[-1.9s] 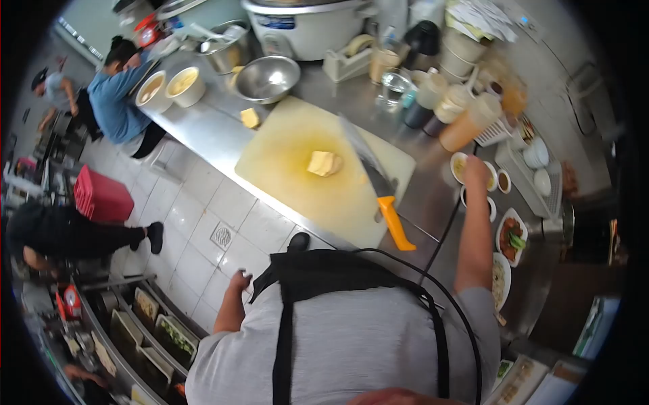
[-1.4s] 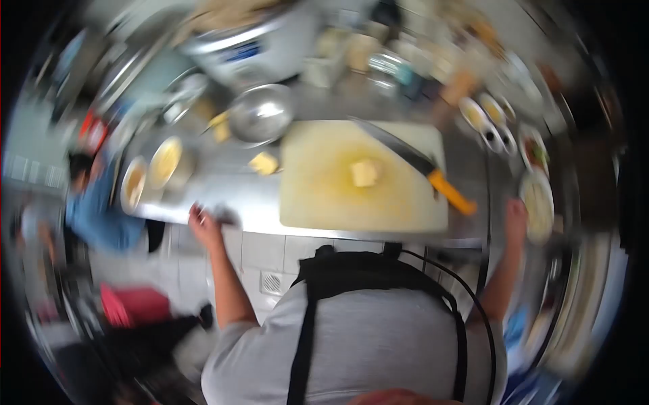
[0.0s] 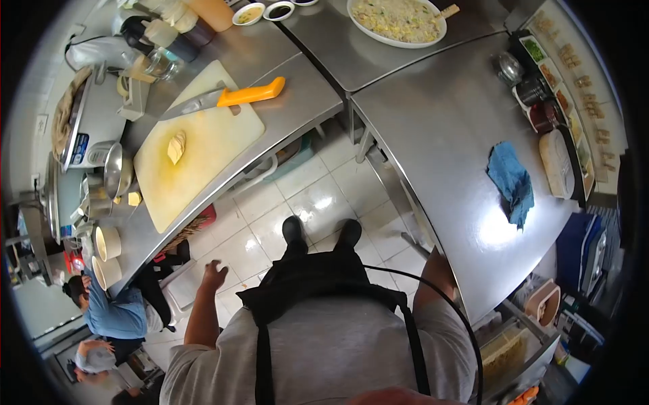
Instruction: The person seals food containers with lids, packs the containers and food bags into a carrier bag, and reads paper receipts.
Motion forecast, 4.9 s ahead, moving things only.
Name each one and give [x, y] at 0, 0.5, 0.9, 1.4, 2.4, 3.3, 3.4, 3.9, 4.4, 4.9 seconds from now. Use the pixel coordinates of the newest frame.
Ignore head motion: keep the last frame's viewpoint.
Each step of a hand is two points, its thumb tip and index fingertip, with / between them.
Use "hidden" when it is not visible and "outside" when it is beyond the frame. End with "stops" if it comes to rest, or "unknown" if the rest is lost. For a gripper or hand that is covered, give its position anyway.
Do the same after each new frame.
clear round plastic lid: hidden hidden [307, 253] [284, 271] [233, 181] [246, 217] [227, 219] [138, 257] [71, 268] [95, 279]
clear round plastic lid: hidden hidden [309, 255] [289, 276] [366, 180] hidden hidden hidden hidden hidden
left hand: [227, 269]/[218, 261] [256, 250]/[252, 239] [287, 235]/[299, 227] [262, 254]/[268, 249] [200, 196]/[207, 192] [224, 222]/[224, 209] [207, 227]/[205, 213] [123, 266]/[130, 257] [98, 299]/[100, 294] [99, 290]/[100, 286]
right hand: [447, 229]/[452, 228] [443, 243]/[448, 239] [342, 233]/[339, 208] [299, 266]/[296, 265] [418, 201]/[411, 205] [442, 225]/[441, 227] [444, 219]/[437, 219] [146, 248]/[132, 235] [75, 263]/[71, 261] [104, 286]/[99, 286]

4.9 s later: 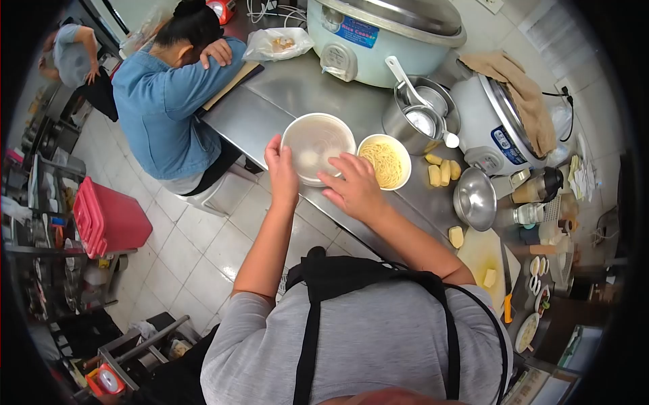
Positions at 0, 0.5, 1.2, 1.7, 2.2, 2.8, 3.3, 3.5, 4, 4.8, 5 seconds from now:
white paper bowl of soup: [317, 148] [315, 146] [320, 146] [343, 154] [372, 166] [375, 167] [377, 169] [377, 168] [371, 165] [377, 164] [378, 165]
clear round plastic lid: [317, 147] [315, 143] [320, 142] [345, 151] [376, 165] [378, 164] stops
left hand: [283, 147]/[279, 138] [291, 145]/[280, 130] [299, 114]/[303, 114] [330, 119]/[332, 119] [360, 129]/[361, 126] [354, 148]/[357, 138] [359, 138]/[361, 131] [364, 137]/[369, 134] [363, 133]/[369, 134] [371, 131]/[369, 132] [373, 130]/[367, 133]
right hand: [329, 191]/[323, 177] [330, 114]/[331, 108] [334, 113]/[333, 114] [363, 127]/[363, 125] [398, 150]/[399, 148] [373, 131]/[374, 130] [383, 132]/[384, 133] [385, 132]/[385, 133] [389, 134]/[385, 133] stops

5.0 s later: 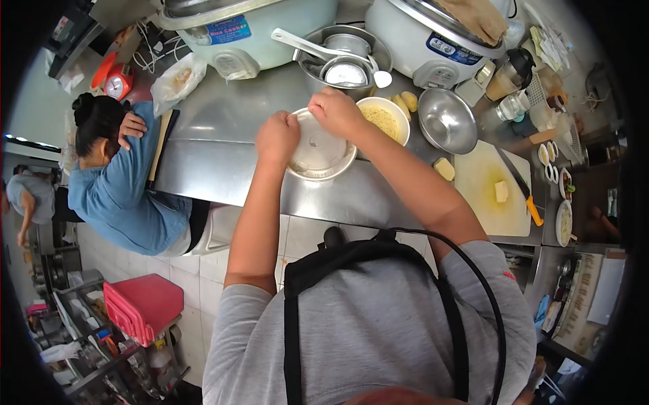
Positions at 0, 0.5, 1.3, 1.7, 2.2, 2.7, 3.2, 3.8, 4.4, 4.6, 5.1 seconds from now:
left hand: [292, 116]/[291, 121] [292, 117]/[298, 110] [284, 130]/[275, 118] [318, 132]/[294, 115] [495, 105]/[492, 101] [484, 99]/[473, 95] [460, 68]/[450, 69] [315, 96]/[309, 101] [309, 102]/[315, 104] [307, 115]/[318, 117] [276, 156]/[281, 144]
right hand: [313, 107]/[313, 107] [314, 109]/[313, 100] [487, 98]/[491, 94] [474, 93]/[479, 88] [492, 82]/[487, 87] [489, 171]/[488, 174] [481, 179]/[480, 183] [313, 210]/[313, 215] [321, 213]/[326, 213] [316, 202]/[315, 198] [323, 179]/[341, 148]

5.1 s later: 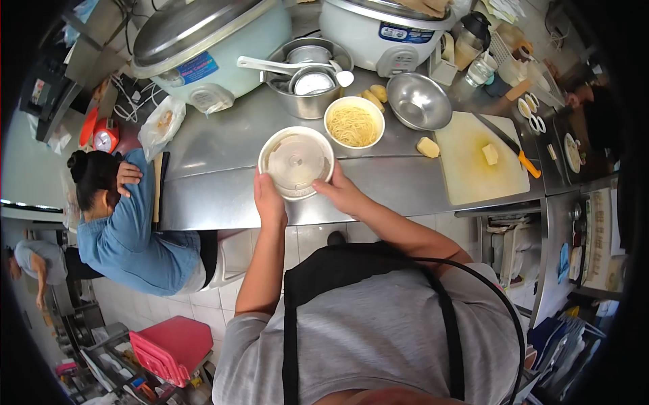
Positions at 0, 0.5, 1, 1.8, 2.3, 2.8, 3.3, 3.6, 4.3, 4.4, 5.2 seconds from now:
smaller clear round plastic lid: hidden hidden hidden hidden hidden hidden hidden hidden hidden [524, 258] [360, 123]
left hand: [265, 173]/[268, 160] [241, 176]/[226, 170] [429, 159]/[414, 130] [453, 233]/[453, 231] [409, 235]/[407, 231] [410, 242]/[412, 237] [410, 243]/[410, 238] [411, 243]/[407, 240] [421, 232]/[413, 236] [395, 232]/[387, 237] [346, 153]/[326, 144]
right hand: [312, 183]/[323, 151] [382, 178]/[389, 184] [507, 218]/[503, 227] [520, 275]/[524, 274] [527, 271]/[530, 263] [532, 249]/[535, 247] [533, 243]/[536, 243] [533, 248]/[536, 249] [523, 252]/[520, 251] [527, 239]/[522, 241] [355, 95]/[356, 95]

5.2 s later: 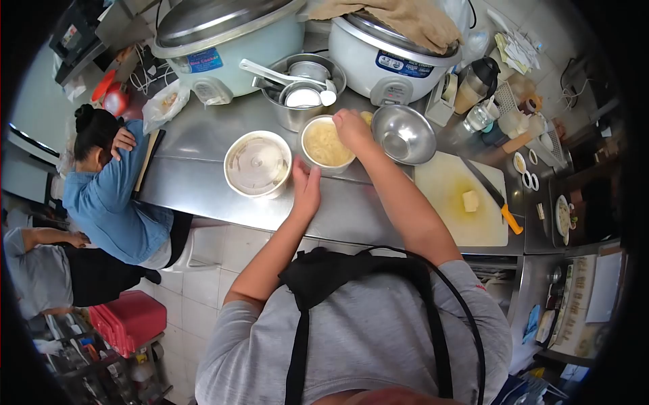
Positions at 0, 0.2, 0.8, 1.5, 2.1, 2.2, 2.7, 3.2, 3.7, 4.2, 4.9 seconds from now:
white paper bowl of noodles: [328, 144] [332, 156] [343, 169] [356, 164] [409, 177] [409, 177] [409, 177] [409, 177] [365, 195] [365, 192] [357, 190]
smaller clear round plastic lid: [328, 141] [332, 154] [346, 165] [361, 159] [410, 176] [410, 176] [410, 176] [410, 176] [366, 195] [365, 192] [358, 190]
left hand: [314, 168]/[300, 156] [321, 165]/[298, 151] [329, 187]/[310, 164] [326, 150]/[330, 142] [361, 153]/[352, 137] [385, 129]/[379, 114] [441, 112]/[431, 109] [386, 100]/[380, 103] [334, 173]/[332, 179] [323, 167]/[321, 162] [333, 187]/[336, 185]
right hand: [338, 117]/[340, 117] [351, 134]/[353, 131] [362, 149]/[364, 145] [362, 142]/[361, 144] [452, 88]/[448, 95] [458, 101]/[455, 108] [449, 173]/[447, 179] [433, 201]/[435, 208] [389, 215]/[395, 221] [401, 207]/[406, 194] [438, 135]/[433, 131]

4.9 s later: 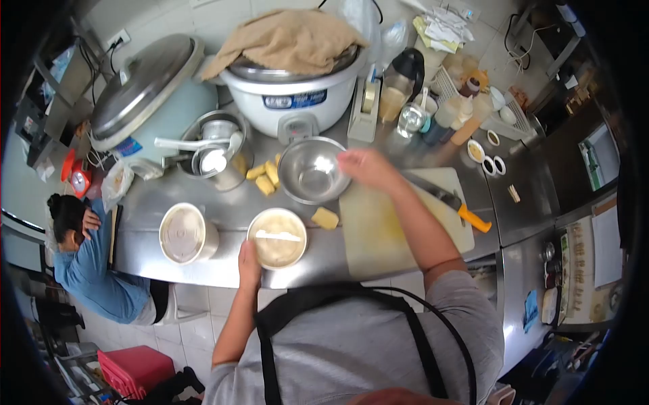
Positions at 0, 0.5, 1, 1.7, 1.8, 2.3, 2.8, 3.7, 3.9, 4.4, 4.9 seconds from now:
clear plastic carrier bag: hidden [355, 10] [344, 15] [360, 24] [367, 23] [353, 23] [350, 25] outside outside [123, 173] [106, 280]
left hand: [249, 243]/[256, 237] [239, 255]/[244, 246] [247, 250]/[246, 247] [243, 253]/[248, 246] [243, 252]/[248, 247] [218, 204]/[228, 206] outside outside unknown
right hand: [340, 165]/[339, 160] outside outside outside [366, 3]/[364, 4] [373, 49]/[370, 51] [370, 56]/[368, 57] [369, 59]/[368, 59] [371, 23]/[372, 19] [151, 157]/[149, 154] [112, 267]/[112, 242]

